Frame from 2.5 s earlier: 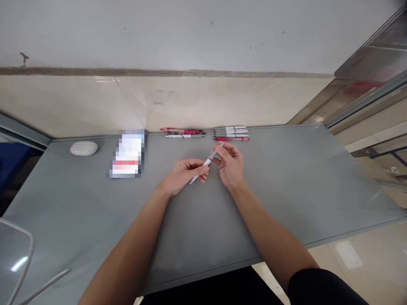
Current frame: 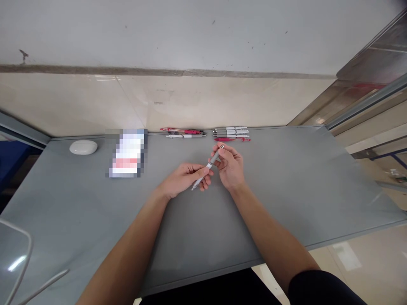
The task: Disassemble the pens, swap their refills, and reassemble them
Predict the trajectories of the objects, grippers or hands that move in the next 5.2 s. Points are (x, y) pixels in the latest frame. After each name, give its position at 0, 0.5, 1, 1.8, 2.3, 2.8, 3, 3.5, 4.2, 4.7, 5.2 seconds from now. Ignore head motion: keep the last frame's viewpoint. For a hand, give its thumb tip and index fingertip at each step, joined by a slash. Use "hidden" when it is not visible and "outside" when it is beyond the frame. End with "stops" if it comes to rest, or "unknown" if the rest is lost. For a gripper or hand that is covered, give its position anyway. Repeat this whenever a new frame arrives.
white pen barrel: (201, 177) (200, 175) (202, 178) (203, 176) (204, 178) (202, 176) (203, 176) (208, 165) (204, 179) stops
left hand: (211, 168)/(214, 177) (209, 168)/(210, 174) (211, 169)/(212, 178) (213, 169)/(212, 172) (214, 169)/(213, 176) (213, 170)/(213, 172) (214, 170)/(214, 173) (213, 166)/(214, 167) (214, 169)/(216, 177) stops

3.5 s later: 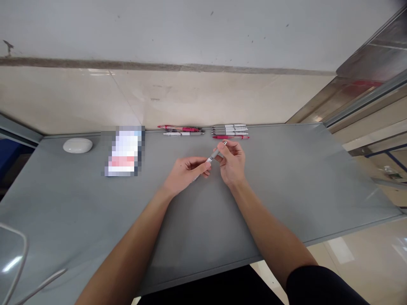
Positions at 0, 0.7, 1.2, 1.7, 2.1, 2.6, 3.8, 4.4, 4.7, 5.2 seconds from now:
white pen barrel: (206, 164) (202, 177) (201, 175) (202, 175) (205, 164) (199, 176) (185, 167) stops
gray pen grip section: (217, 152) (218, 155) (215, 154) (215, 153) (214, 152) (218, 146) (197, 135) (197, 136) (199, 138) (201, 139)
black ink refill: hidden hidden hidden hidden hidden (211, 158) (186, 144) stops
left hand: (212, 165)/(213, 165) (212, 167)/(214, 175) (212, 169)/(211, 175) (211, 164)/(214, 173) (211, 166)/(210, 169) (209, 163)/(213, 160) (187, 154)/(189, 150) stops
right hand: (220, 144)/(224, 145) (221, 146)/(223, 144) (218, 146)/(220, 144) (220, 144)/(220, 141) (219, 144)/(219, 141) (225, 140)/(224, 136) (200, 137)/(196, 134) (201, 136)/(197, 135) (203, 137)/(200, 135) (204, 138)/(200, 136)

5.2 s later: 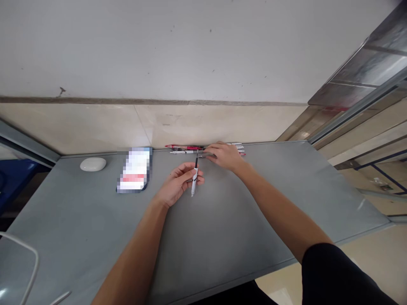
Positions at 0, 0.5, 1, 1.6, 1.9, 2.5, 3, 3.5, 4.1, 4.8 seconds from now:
white pen barrel: (195, 182) (198, 184) (204, 191) (206, 189) (208, 190) (203, 180) (199, 176) stops
black ink refill: (196, 162) (204, 166) (214, 175) (217, 175) (220, 174) (223, 172) (219, 176) stops
left hand: (196, 170)/(197, 167) (202, 174)/(203, 170) (211, 184)/(210, 180) (213, 182)/(215, 184) (216, 188)/(217, 186) (205, 173)/(209, 173) (199, 168)/(202, 168) (199, 167)/(202, 165) (199, 168)/(202, 164) (202, 173)/(202, 165)
right hand: (208, 155)/(204, 153) (215, 169)/(212, 165) (219, 173)/(220, 169) (222, 172)/(223, 170) (227, 166)/(227, 164) (232, 160)/(229, 157) (224, 167)/(219, 164) (222, 168)/(217, 166) (224, 170)/(220, 170) (224, 166)/(221, 164)

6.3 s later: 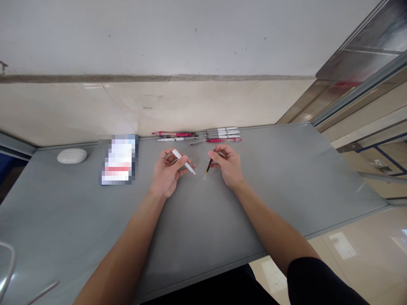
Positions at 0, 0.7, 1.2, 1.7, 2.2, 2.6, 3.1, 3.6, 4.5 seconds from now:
left hand: (187, 157)/(178, 153) (188, 158)/(180, 155) (189, 159)/(182, 155) (188, 158)/(181, 153) (191, 162)/(186, 157) (189, 161)/(188, 152) (187, 159)/(188, 150) stops
right hand: (211, 152)/(215, 152) (210, 156)/(216, 155) (209, 158)/(213, 156) (210, 154)/(211, 151) (208, 155)/(207, 151) (209, 155)/(207, 151) (209, 154)/(206, 150) (211, 155)/(206, 151) (213, 158)/(208, 160)

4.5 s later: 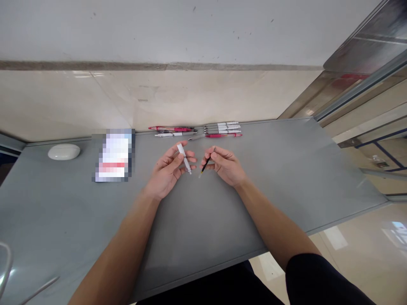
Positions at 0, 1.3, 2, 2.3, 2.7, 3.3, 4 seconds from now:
white pen barrel: (184, 158) (189, 162) (191, 164) (190, 164) (185, 161) stops
left hand: (186, 154)/(188, 143) (188, 159)/(194, 151) (191, 162)/(192, 153) (191, 161)/(186, 154) (187, 156)/(179, 151) (182, 154)/(179, 148) (187, 157)/(179, 152)
right hand: (212, 154)/(208, 156) (213, 148)/(212, 147) (213, 149)/(215, 148) (213, 148)/(218, 149) (210, 150)/(216, 151) (210, 153)/(207, 153) (211, 149)/(215, 151)

